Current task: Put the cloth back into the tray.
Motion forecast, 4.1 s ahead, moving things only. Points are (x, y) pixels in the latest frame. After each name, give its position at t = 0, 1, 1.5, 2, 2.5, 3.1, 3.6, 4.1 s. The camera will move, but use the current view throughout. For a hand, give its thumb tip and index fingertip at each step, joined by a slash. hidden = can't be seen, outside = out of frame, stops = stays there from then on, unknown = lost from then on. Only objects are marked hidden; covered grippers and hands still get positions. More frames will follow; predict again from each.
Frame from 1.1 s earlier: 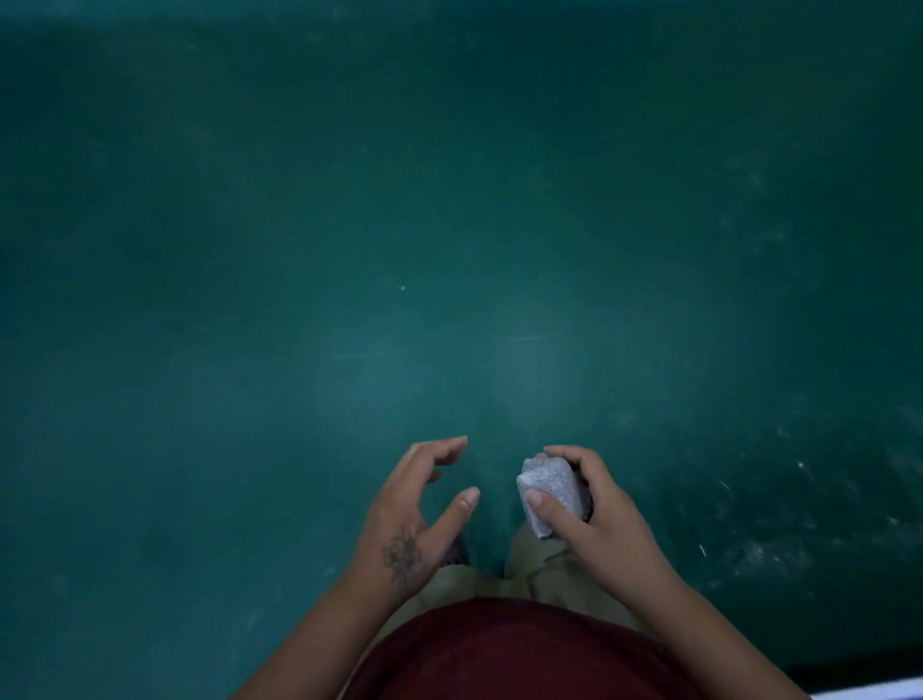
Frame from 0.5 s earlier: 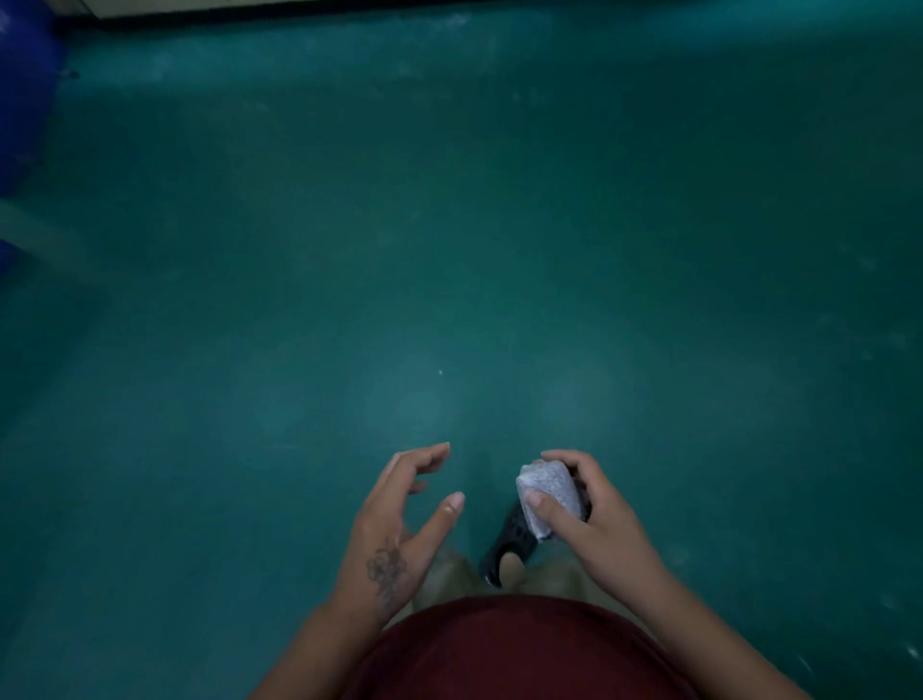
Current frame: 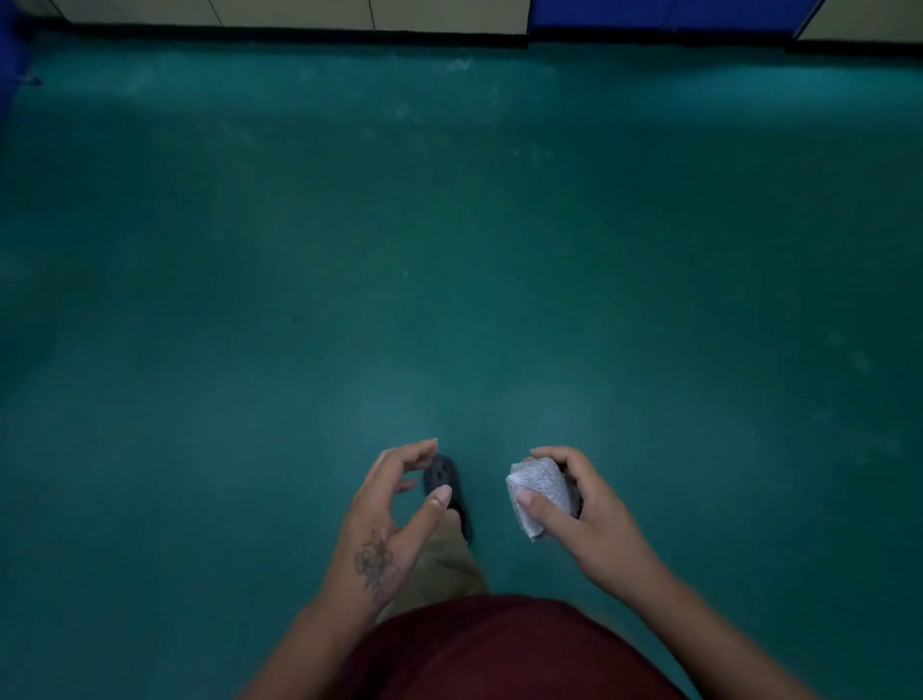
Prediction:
folded gray cloth: (539, 495) (512, 59) outside outside outside outside outside outside
left hand: (442, 489)/(437, 448) (461, 50)/(458, 36) outside outside outside outside outside outside
right hand: (524, 495)/(531, 460) (503, 48)/(508, 56) outside outside outside outside outside outside

